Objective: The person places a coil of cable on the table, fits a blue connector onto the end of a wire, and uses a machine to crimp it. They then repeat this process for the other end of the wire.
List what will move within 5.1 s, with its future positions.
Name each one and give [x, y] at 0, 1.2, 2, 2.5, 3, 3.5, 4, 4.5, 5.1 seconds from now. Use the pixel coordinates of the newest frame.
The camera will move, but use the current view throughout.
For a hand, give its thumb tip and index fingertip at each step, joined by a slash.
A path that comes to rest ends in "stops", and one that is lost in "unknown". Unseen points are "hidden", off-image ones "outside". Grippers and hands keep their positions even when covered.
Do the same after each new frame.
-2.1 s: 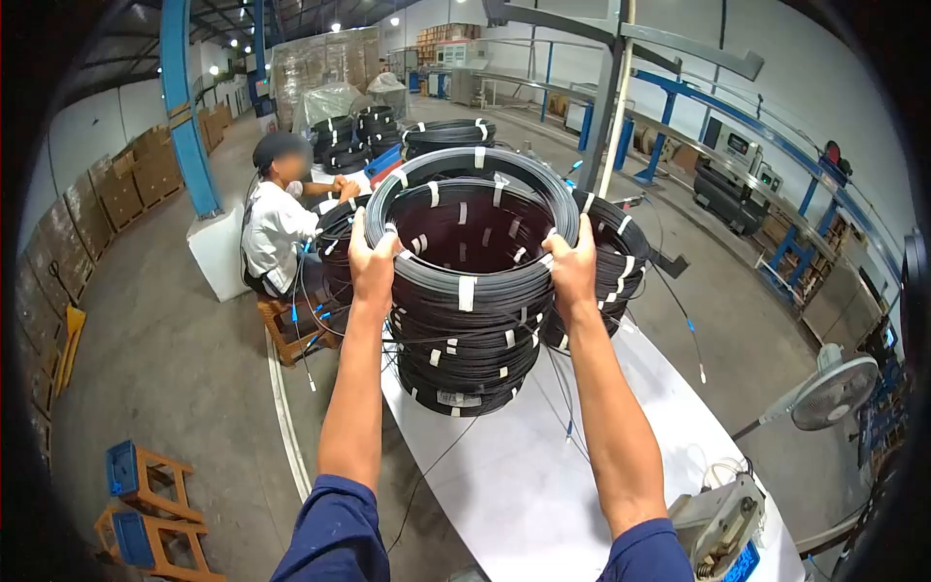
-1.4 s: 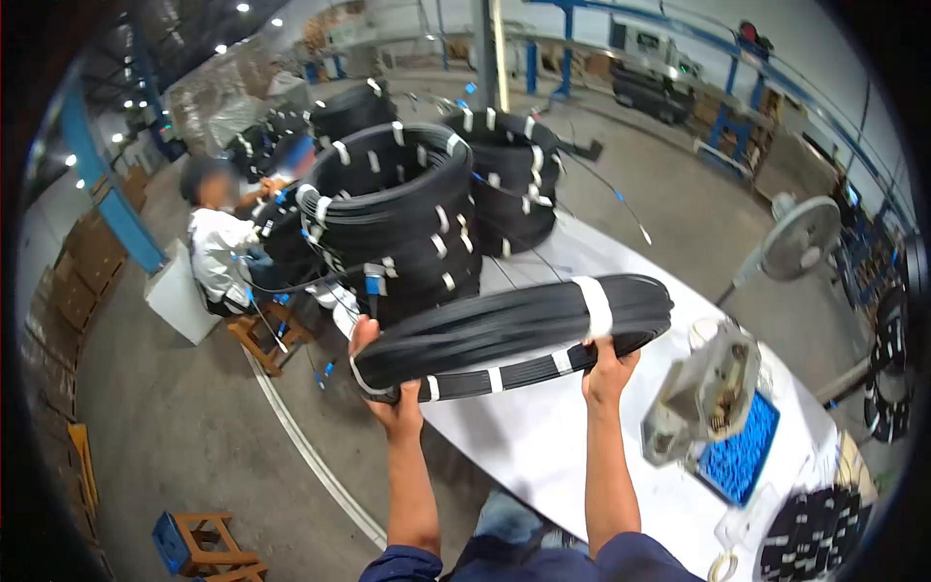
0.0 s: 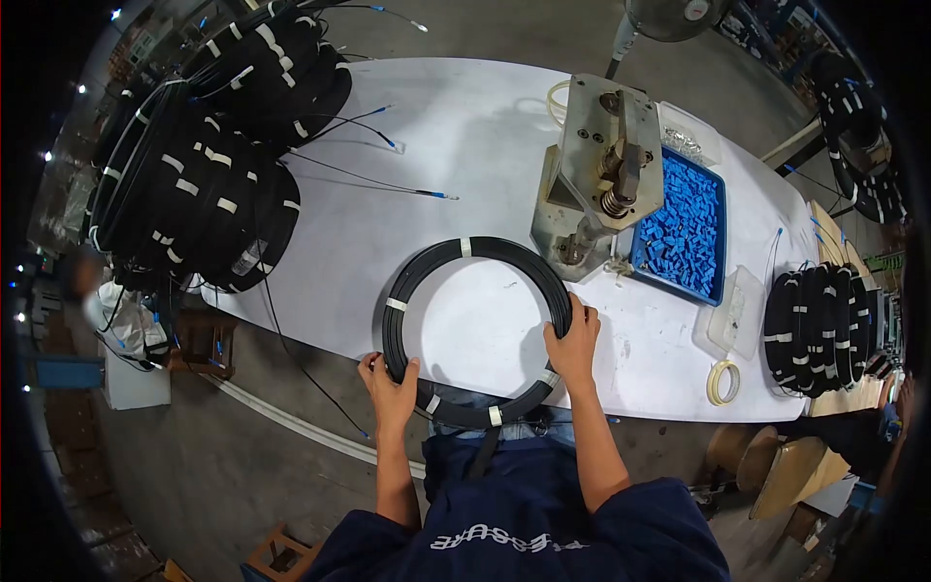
black cable coil with white tape and blue connectors: [476, 332] [478, 331] [490, 341] [514, 354] [534, 357] [531, 355] [511, 348] [502, 344] [501, 355]
left hand: [415, 364]/[396, 359] [403, 337]/[383, 313] [423, 296]/[402, 264] [460, 302]/[454, 278] [488, 302]/[485, 273] [481, 302]/[472, 277] [486, 280]/[494, 254] [517, 279]/[533, 258] [516, 285]/[524, 256]
right hand: [551, 328]/[572, 295] [551, 314]/[565, 281] [550, 310]/[567, 287] [581, 360]/[602, 339] [603, 352]/[619, 330] [596, 366]/[616, 346] [569, 329]/[594, 303] [566, 364]/[595, 343] [561, 301]/[572, 305]

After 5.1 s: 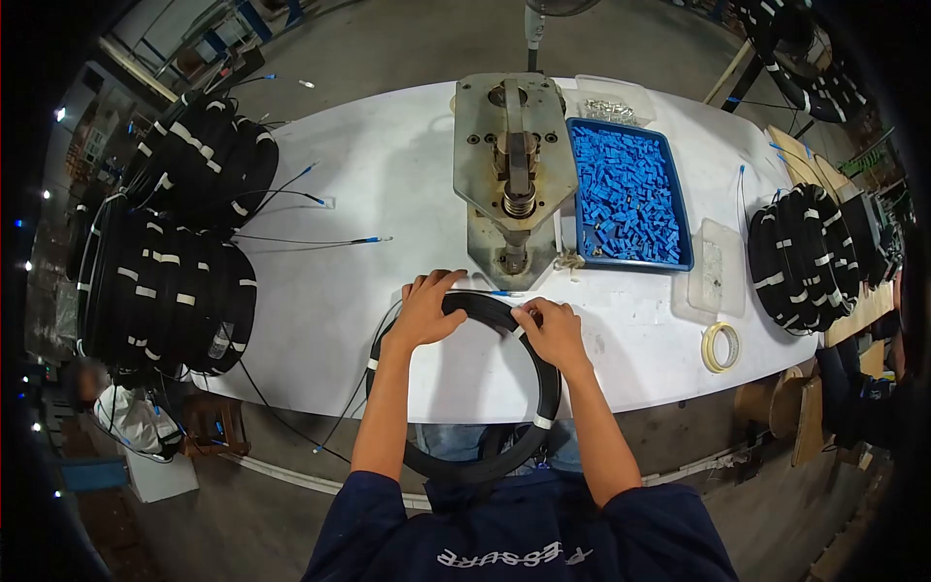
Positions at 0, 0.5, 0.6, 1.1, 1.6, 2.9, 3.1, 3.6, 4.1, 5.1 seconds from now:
black cable coil with white tape and blue connectors: [464, 384] [461, 385] [461, 386] [460, 385] [485, 381] stops
left hand: [461, 311]/[463, 280] [470, 289]/[467, 287] [471, 286]/[468, 284] [454, 317]/[445, 294] [468, 310]/[458, 290] [501, 271]/[499, 268] [498, 270]/[493, 268] [494, 263]/[492, 274] [507, 274]/[504, 269] [496, 267]/[493, 262]
right hand: [512, 315]/[528, 315] [517, 301]/[523, 290] [519, 302]/[522, 291] [527, 289]/[525, 286] [534, 265]/[535, 268] [522, 271]/[523, 265] stops

